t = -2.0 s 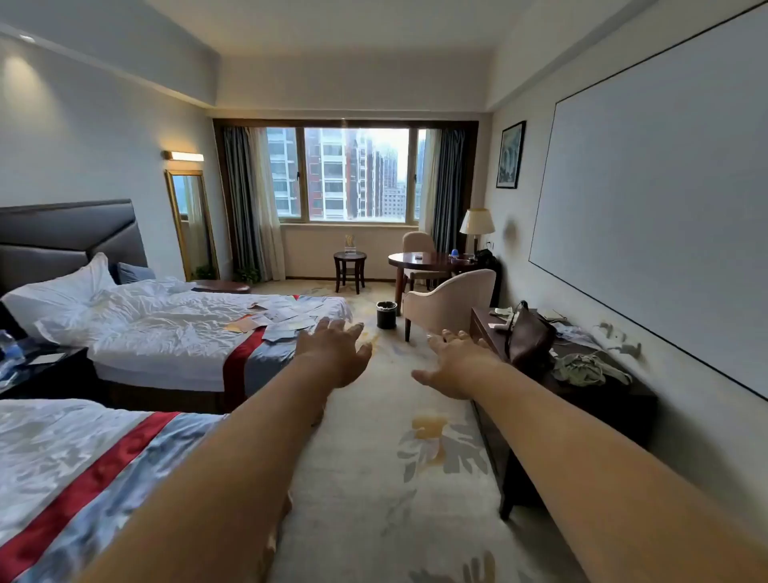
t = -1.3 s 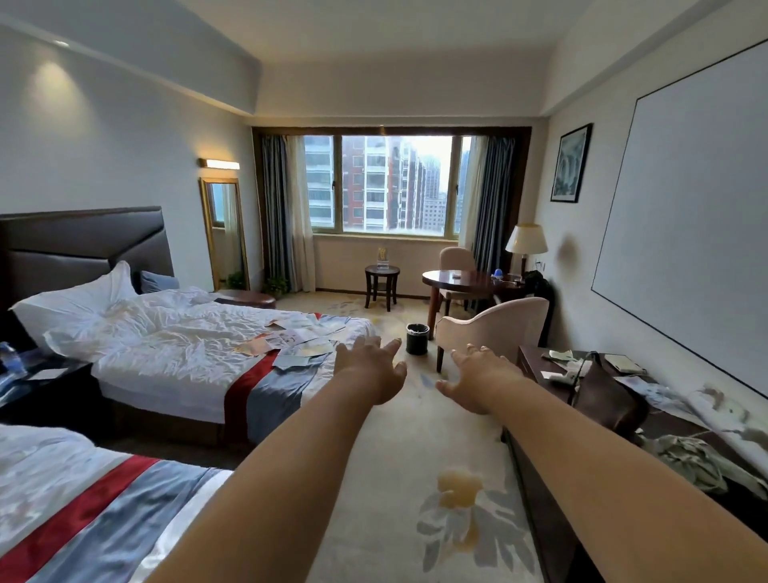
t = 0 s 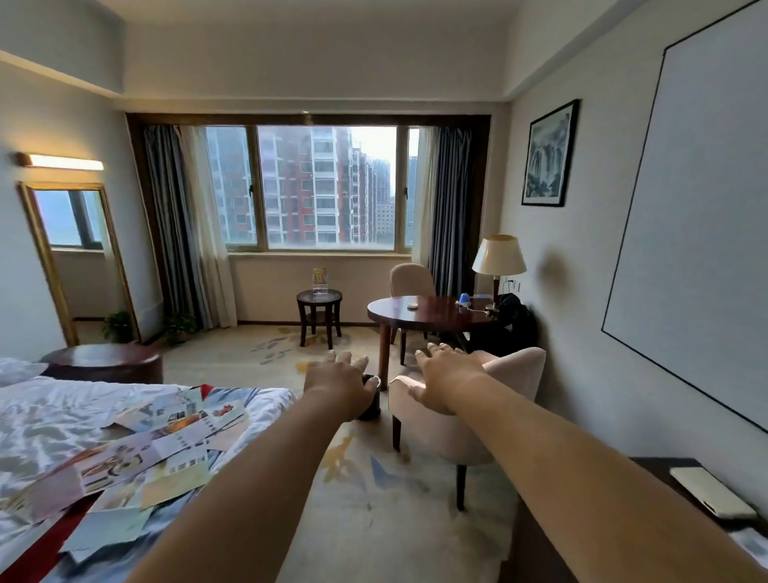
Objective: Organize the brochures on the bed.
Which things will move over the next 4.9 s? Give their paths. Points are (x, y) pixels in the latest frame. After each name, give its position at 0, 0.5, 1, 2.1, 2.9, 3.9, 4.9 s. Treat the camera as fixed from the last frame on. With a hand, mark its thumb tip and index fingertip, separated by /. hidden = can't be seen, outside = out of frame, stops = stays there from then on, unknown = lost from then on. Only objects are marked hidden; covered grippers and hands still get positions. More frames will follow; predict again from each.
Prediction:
purple food brochure with crab cover: (134, 454) (134, 454) (134, 454) (134, 454) (134, 454) (134, 454) (172, 473)
left hand: (376, 376)/(364, 354) (384, 305)/(379, 298) (348, 272)/(343, 269) (143, 317)/(122, 319) (97, 350)/(79, 354) (158, 447)/(147, 451) (172, 472)/(148, 477)
right hand: (407, 383)/(418, 344) (405, 308)/(414, 286) (367, 282)/(372, 269) (158, 315)/(142, 304) (113, 349)/(96, 343) (182, 440)/(170, 441) (177, 463)/(163, 461)

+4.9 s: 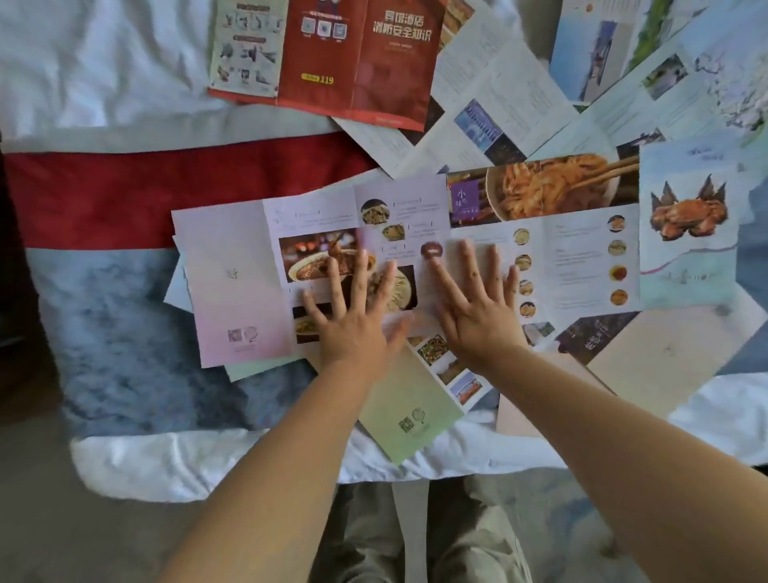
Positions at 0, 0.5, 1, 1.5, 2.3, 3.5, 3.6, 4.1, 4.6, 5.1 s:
purple food brochure with crab cover: (454, 250) (408, 280) (390, 285) (381, 288) (496, 267) (388, 292) (387, 296) (382, 296) (380, 303) (383, 302)
left hand: (409, 312)/(383, 261) (304, 346)/(267, 297) (271, 335)/(222, 294) (272, 333)/(206, 298) (371, 330)/(338, 274) (304, 334)/(289, 299) (300, 340)/(285, 304) (321, 344)/(274, 304) (315, 333)/(251, 300) (325, 334)/(256, 303)
right hand: (439, 303)/(441, 256) (389, 325)/(389, 284) (317, 313)/(317, 268) (317, 312)/(315, 267) (433, 311)/(440, 260) (383, 327)/(388, 271) (380, 328)/(385, 271) (375, 327)/(381, 270) (377, 336)/(379, 273) (377, 331)/(381, 277)

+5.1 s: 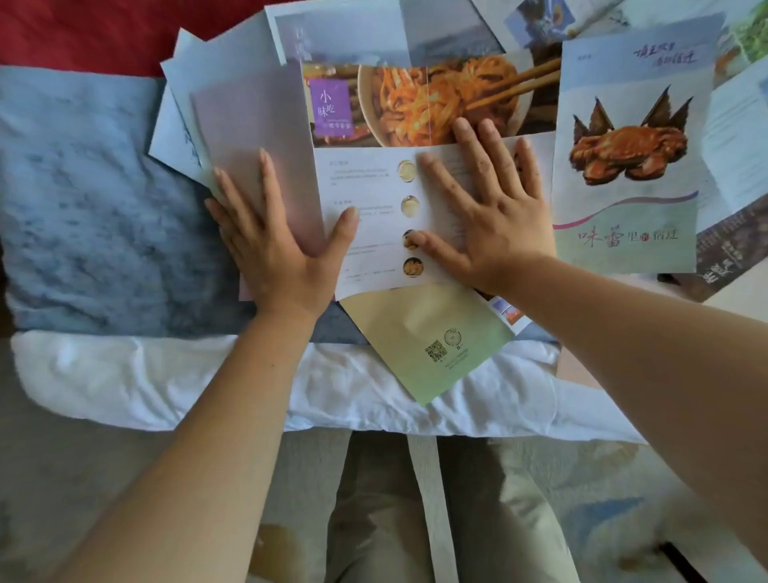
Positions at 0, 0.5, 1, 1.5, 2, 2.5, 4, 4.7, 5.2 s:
purple food brochure with crab cover: (438, 174) (489, 174) (561, 167) (558, 165) (563, 166) (570, 172) (322, 180) (174, 229) (169, 231)
left hand: (352, 209)/(261, 159) (407, 223)/(330, 140) (565, 224)/(546, 121) (584, 206)/(568, 137) (615, 218)/(568, 136) (600, 213)/(529, 122) (294, 257)/(288, 203) (136, 306)/(62, 256) (175, 307)/(104, 263)
right hand: (420, 225)/(436, 145) (455, 222)/(468, 128) (653, 211)/(708, 144) (652, 212)/(717, 148) (652, 213)/(707, 150) (609, 220)/(642, 155) (318, 252)/(308, 194) (129, 307)/(117, 257) (141, 292)/(89, 204)

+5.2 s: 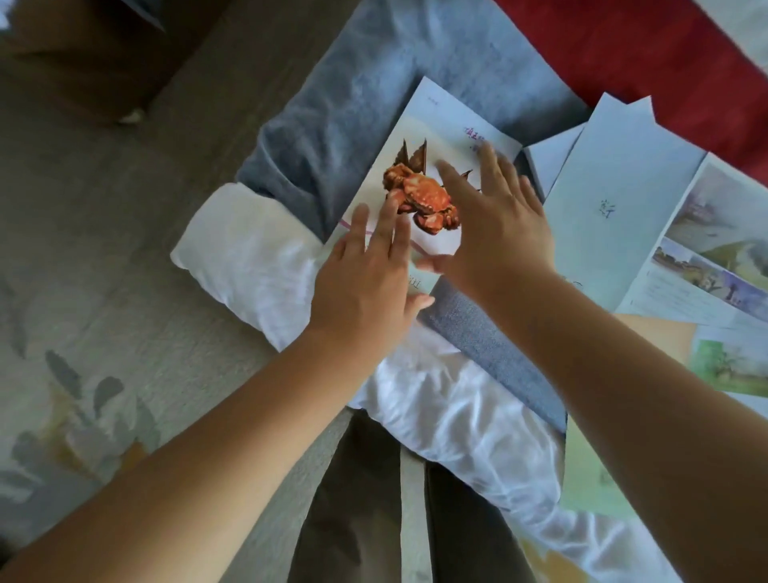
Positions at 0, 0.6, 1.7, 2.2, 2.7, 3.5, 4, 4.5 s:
purple food brochure with crab cover: (420, 196) (416, 199) (387, 183) stops
green and tan brochure with blossom cover: (720, 379) (720, 379) (716, 388) (685, 363) (670, 358) (604, 330) (614, 319) (612, 314)
left hand: (433, 287)/(403, 202) (410, 274)/(404, 193) (681, 359)/(683, 296) (749, 440)/(752, 365) (701, 394)/(727, 333) (578, 322)/(586, 230) (558, 301)/(521, 208) (584, 308)/(553, 221)
right hand: (412, 251)/(444, 150) (412, 252)/(430, 156) (761, 412)/outside outside (742, 436)/outside (638, 375)/(681, 328) (603, 359)/(639, 309) (611, 364)/(646, 313)

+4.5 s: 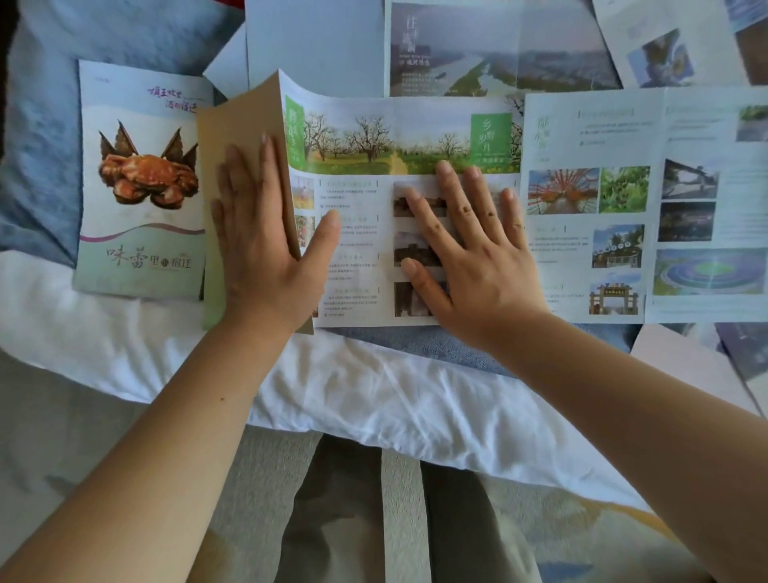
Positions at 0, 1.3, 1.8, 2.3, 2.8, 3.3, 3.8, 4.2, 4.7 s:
green and tan brochure with blossom cover: (522, 207) (737, 230) (760, 226) (686, 229) (481, 212) (460, 210) (465, 209) (497, 215) (576, 228)
left hand: (330, 212)/(257, 140) (502, 225)/(481, 142) (545, 243)/(542, 173) (510, 239)/(495, 170) (349, 236)/(326, 165) (333, 235)/(297, 166) (361, 233)/(303, 153) (397, 236)/(340, 155) (485, 255)/(450, 164)
right hand: (412, 256)/(422, 187) (569, 247)/(601, 184) (646, 254)/(661, 197) (592, 262)/(597, 208) (458, 257)/(462, 197) (508, 246)/(528, 183) (506, 244)/(528, 183) (506, 243)/(528, 181) (567, 261)/(536, 194)

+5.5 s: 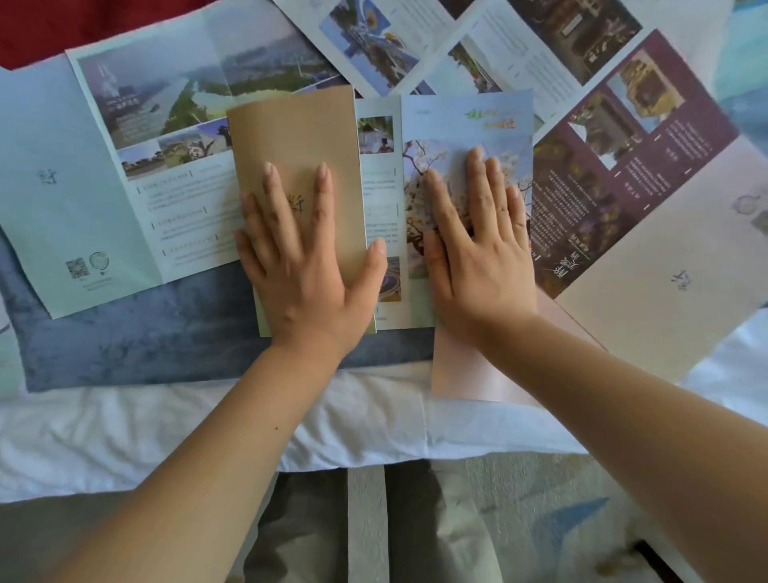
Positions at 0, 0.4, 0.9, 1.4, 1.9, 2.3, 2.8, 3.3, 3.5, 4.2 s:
green and tan brochure with blossom cover: (384, 210) (405, 213) (402, 212) (276, 232) (204, 246) (198, 245) (158, 252) (48, 256) (27, 242) (170, 251)
left hand: (375, 240)/(314, 170) (415, 252)/(371, 183) (407, 242)/(368, 183) (283, 265)/(237, 204) (213, 274)/(121, 223) (222, 284)/(117, 216) (180, 285)/(114, 220) (39, 296)/(15, 231) (23, 293)/outside (160, 298)/(124, 248)
right hand: (435, 227)/(447, 168) (437, 226)/(447, 170) (439, 229)/(448, 168) (304, 256)/(307, 199) (239, 261)/(262, 193) (237, 260)/(255, 196) (184, 270)/(176, 205) (52, 283)/(68, 207) (22, 276)/(30, 192) (188, 272)/(178, 215)

